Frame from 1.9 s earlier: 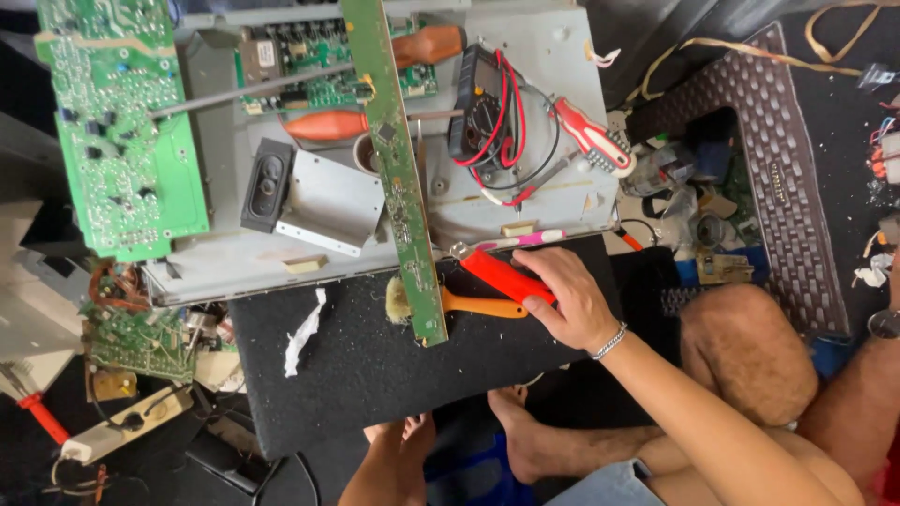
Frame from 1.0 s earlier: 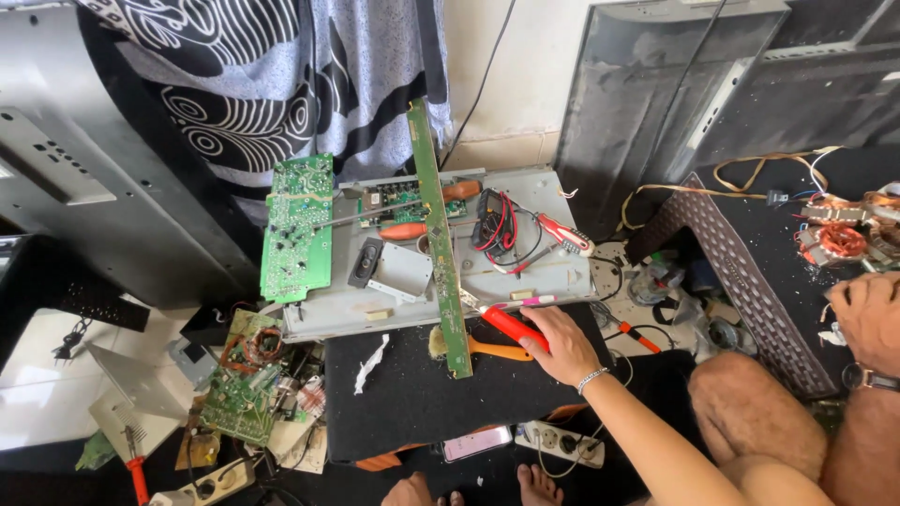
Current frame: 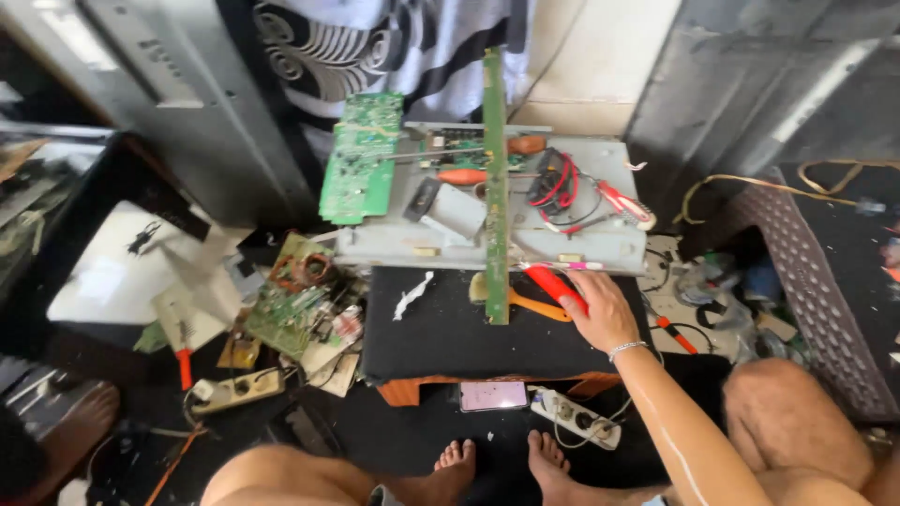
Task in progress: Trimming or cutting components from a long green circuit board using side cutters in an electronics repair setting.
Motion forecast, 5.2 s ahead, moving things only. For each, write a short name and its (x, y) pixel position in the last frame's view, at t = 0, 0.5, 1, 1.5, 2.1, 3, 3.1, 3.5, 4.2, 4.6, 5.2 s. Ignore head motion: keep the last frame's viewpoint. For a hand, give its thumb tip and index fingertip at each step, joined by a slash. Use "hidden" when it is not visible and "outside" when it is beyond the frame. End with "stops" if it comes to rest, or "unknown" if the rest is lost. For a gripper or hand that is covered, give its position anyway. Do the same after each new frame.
long green circuit board: (496, 190) (496, 190) (496, 190) (496, 190) (496, 190) (496, 190) (496, 190) (496, 190) (496, 190) (496, 190) (460, 196)
red-handled cutter: (553, 285) (534, 273) (530, 272) (531, 275) (531, 283) (534, 270) (532, 268) (536, 269) (537, 268) (535, 266) (537, 218)
thin gray wire: (678, 461) (429, 433) (427, 468) (425, 448) (422, 417) (417, 421) (422, 411) hidden hidden hidden hidden
left hand: (488, 437)/(503, 430) (550, 459)/(557, 443) (538, 467)/(533, 449) outside (433, 335)/(425, 336) (432, 299)/(429, 302) (441, 269)/(437, 270) (459, 261)/(448, 263) stops
right hand: (559, 296)/(565, 271) (544, 288)/(554, 267) (538, 285)/(548, 267) (537, 291)/(549, 274) (536, 293)/(548, 277) (546, 281)/(550, 264) (543, 277)/(548, 265) (541, 277)/(549, 264) (543, 280)/(551, 268) (543, 278)/(550, 269) (548, 233)/(543, 241)

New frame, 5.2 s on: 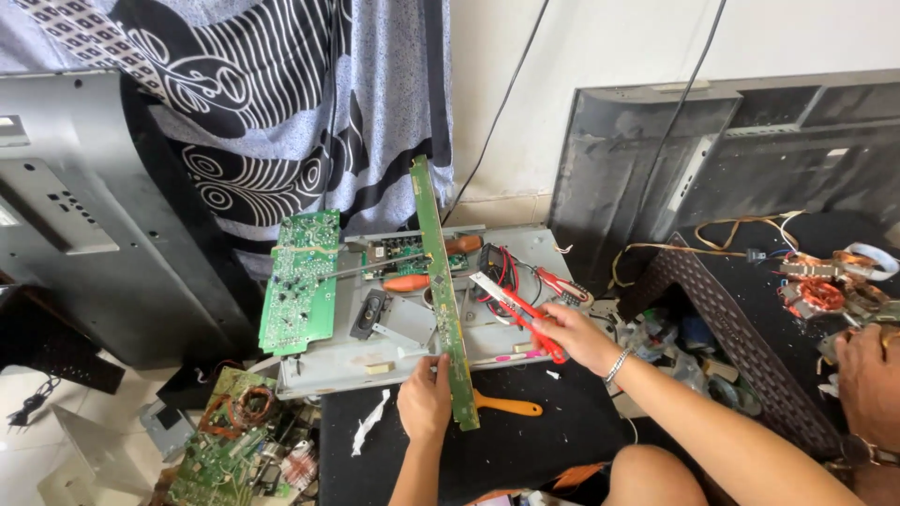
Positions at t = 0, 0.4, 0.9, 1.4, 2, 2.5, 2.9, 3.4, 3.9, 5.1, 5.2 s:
long green circuit board: (444, 292) (444, 288) (442, 292) (424, 295) (432, 294) (433, 296) (433, 296) (433, 296) (433, 298) (425, 307) (423, 307)
red-handled cutter: (517, 305) (502, 307) (490, 299) (530, 319) stops
thin metal blade: hidden hidden hidden (468, 300) (455, 301) (446, 301) (449, 308) (449, 306) (449, 318) (441, 326) (439, 326)
left hand: (446, 357)/(440, 366) (447, 353)/(441, 361) (456, 358)/(443, 362) (433, 364)/(429, 360) (438, 363)/(423, 347) (439, 362)/(425, 353) (437, 363)/(427, 354) (437, 362)/(427, 356) (435, 361)/(431, 369) (425, 370)/(419, 366) (424, 370)/(419, 367)
right hand: (535, 323)/(531, 330) (505, 321)/(501, 310) (492, 303)/(491, 290) (486, 306)/(479, 298) (471, 311)/(462, 306) (455, 300)/(447, 295) (459, 305)/(454, 302) (458, 304)/(453, 301) (458, 308)/(451, 306) (444, 313)/(449, 313) (444, 312)/(448, 312)

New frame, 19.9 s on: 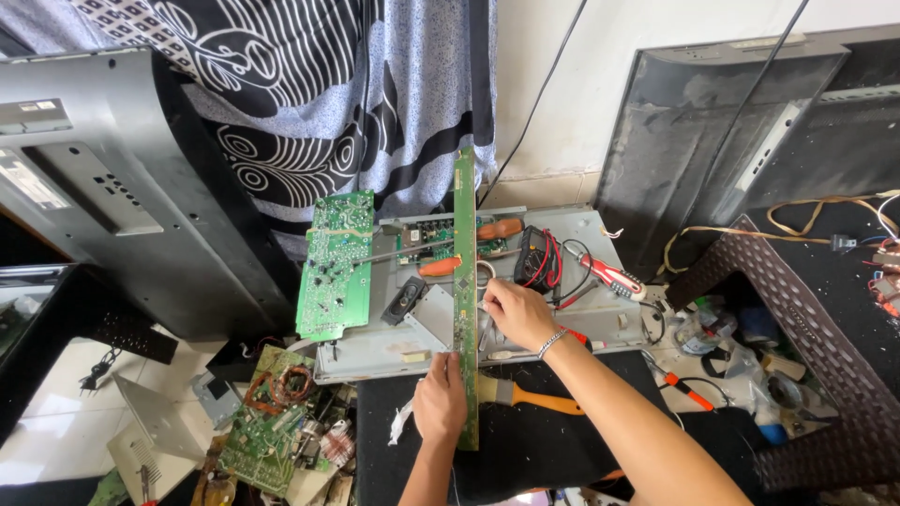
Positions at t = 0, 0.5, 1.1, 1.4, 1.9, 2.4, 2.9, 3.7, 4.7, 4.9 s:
thin gray wire: (456, 488) (458, 490) (461, 492) (452, 505) (453, 480) (460, 477) (468, 473) (492, 444) (485, 446) (482, 449)
thin metal blade: (484, 325) (484, 326) (486, 325) (496, 317) (490, 315) (492, 307) (497, 314) (476, 308) (478, 314) (479, 317)
left hand: (452, 358)/(454, 369) (452, 356)/(454, 368) (448, 363)/(452, 375) (436, 360)/(441, 366) (432, 362)/(431, 357) (474, 372)/(460, 383) (475, 360)/(470, 372) (466, 337)/(465, 348) stops
right hand: (489, 304)/(495, 303) (488, 313)/(493, 313) (495, 313)/(494, 313) (510, 301)/(506, 302) (511, 307)/(508, 310) (512, 303)/(509, 305) (515, 300)/(510, 302) (486, 306)/(483, 301) stops

